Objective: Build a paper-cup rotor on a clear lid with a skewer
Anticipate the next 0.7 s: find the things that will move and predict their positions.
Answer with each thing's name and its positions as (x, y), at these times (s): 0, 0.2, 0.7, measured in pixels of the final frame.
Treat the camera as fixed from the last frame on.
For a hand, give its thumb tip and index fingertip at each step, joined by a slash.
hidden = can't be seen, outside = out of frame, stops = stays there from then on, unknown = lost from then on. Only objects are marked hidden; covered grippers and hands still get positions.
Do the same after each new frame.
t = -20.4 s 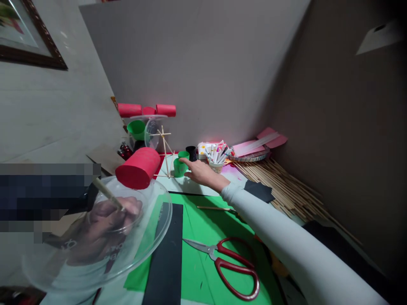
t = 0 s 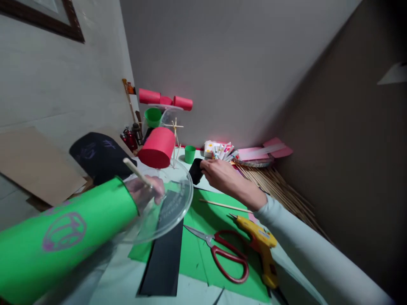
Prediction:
green paper cup: (67, 237) (68, 225) (76, 224)
black paper cup: (196, 171) (195, 185) (195, 186)
right hand: (201, 176)/(204, 172) (198, 186)/(200, 181) (201, 181)/(203, 176)

